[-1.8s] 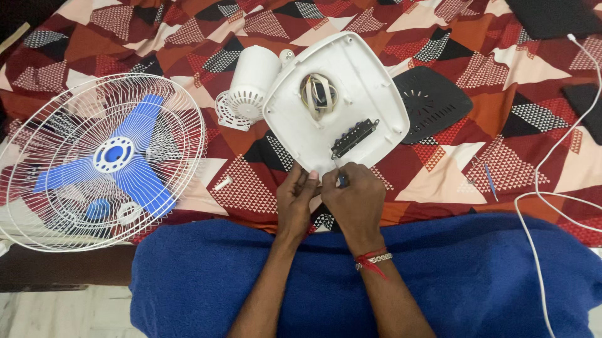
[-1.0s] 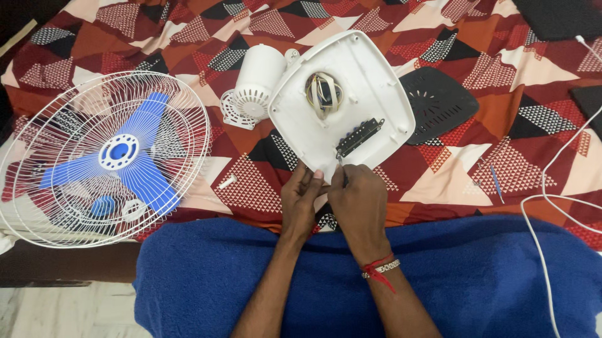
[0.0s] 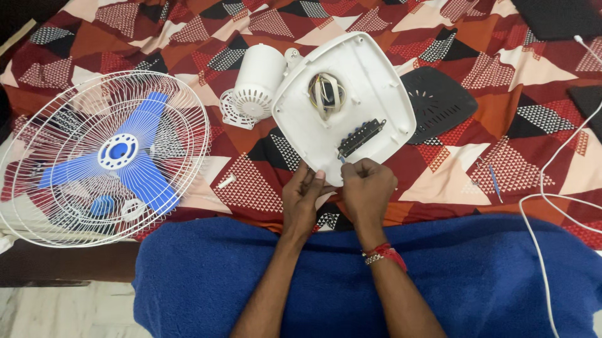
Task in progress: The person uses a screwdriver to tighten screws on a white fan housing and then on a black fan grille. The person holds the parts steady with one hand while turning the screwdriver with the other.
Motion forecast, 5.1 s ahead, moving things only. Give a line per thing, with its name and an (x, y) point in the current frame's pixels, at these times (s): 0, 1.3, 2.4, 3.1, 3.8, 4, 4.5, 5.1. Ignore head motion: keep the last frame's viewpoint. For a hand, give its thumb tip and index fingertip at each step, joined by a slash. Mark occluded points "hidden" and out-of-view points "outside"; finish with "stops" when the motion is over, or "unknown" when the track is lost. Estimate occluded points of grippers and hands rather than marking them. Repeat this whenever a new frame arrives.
right hand: (348, 166)/(348, 177) (348, 166)/(344, 171) (339, 170)/(341, 171) (342, 169)/(342, 169) (344, 163)/(341, 166) (345, 165)/(346, 167) (339, 167)/(344, 167) (338, 169)/(339, 160)

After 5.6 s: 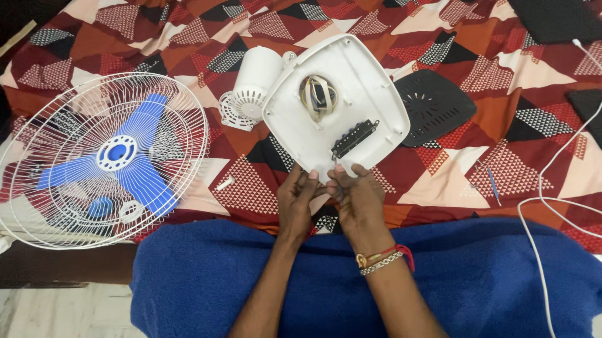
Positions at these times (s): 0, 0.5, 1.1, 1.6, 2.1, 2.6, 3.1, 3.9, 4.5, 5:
blue-handled screwdriver: (338, 172) (339, 169) (343, 166) (343, 165) (343, 166) (346, 165) (337, 185) (340, 181) (343, 169) (345, 177)
right hand: (340, 168)/(349, 164) (339, 166)/(343, 163) (334, 159)/(340, 160) (337, 159)/(341, 160) (335, 162)/(341, 160) (338, 157)/(342, 162) (337, 174)/(328, 177) (340, 165)/(332, 171) (335, 166)/(339, 170) (348, 164)/(335, 168)

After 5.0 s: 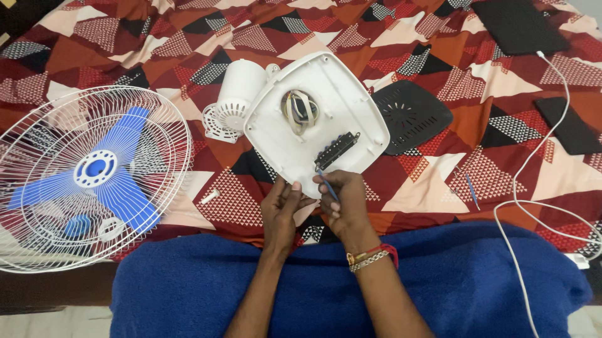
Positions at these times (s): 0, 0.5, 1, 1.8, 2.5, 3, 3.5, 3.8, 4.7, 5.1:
blue-handled screwdriver: (328, 187) (325, 187) (328, 193) (336, 184) (343, 176) (335, 180) stops
right hand: (330, 174)/(319, 179) (325, 176)/(326, 178) (318, 175)/(319, 176) (317, 180)/(319, 181) (318, 166)/(325, 178) stops

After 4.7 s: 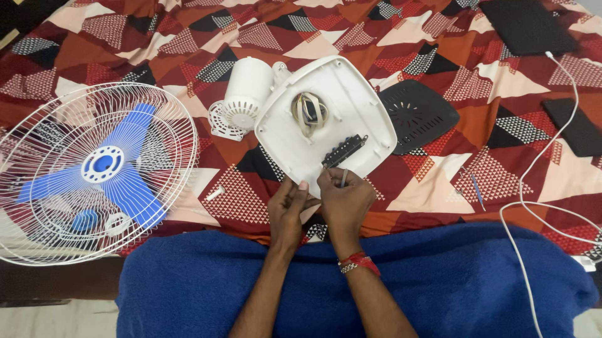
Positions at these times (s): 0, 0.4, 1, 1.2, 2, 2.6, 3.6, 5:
blue-handled screwdriver: (343, 178) (343, 178) (342, 179) (341, 179) (370, 173) hidden hidden (485, 193)
right hand: (323, 169)/(327, 171) (322, 168)/(326, 172) (321, 171)/(326, 174) (323, 169)/(326, 178) (350, 170)/(355, 170) (479, 186)/(483, 187) (471, 197)/(474, 189) (457, 198)/(465, 188)

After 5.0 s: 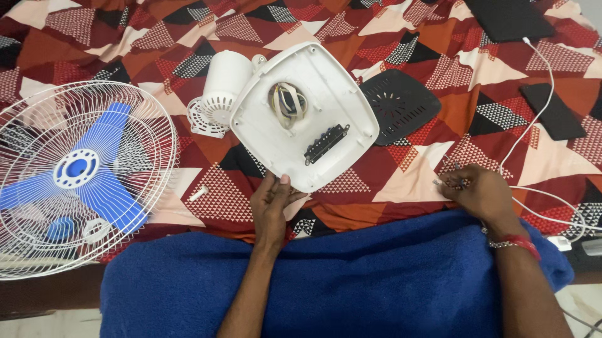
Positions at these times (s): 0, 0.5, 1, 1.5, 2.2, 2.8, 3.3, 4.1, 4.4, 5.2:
blue-handled screwdriver: (465, 182) (473, 180) (495, 173) (524, 164) hidden hidden hidden (326, 187) (322, 185) (311, 178)
left hand: (285, 175)/(288, 161) (284, 174)/(289, 161) (286, 175)/(292, 164) (285, 175)/(289, 162) (297, 184)/(290, 166) (294, 184)/(287, 163) (295, 184)/(286, 162) (296, 172)/(271, 154) stops
right hand: (439, 189)/(446, 178) (452, 182)/(461, 170) (434, 189)/(441, 183) (495, 162)/(489, 166) (308, 172)/(309, 165) (304, 173)/(309, 168) (307, 169)/(314, 166) (330, 163)/(312, 168) (324, 169)/(320, 162) (313, 185)/(318, 175)

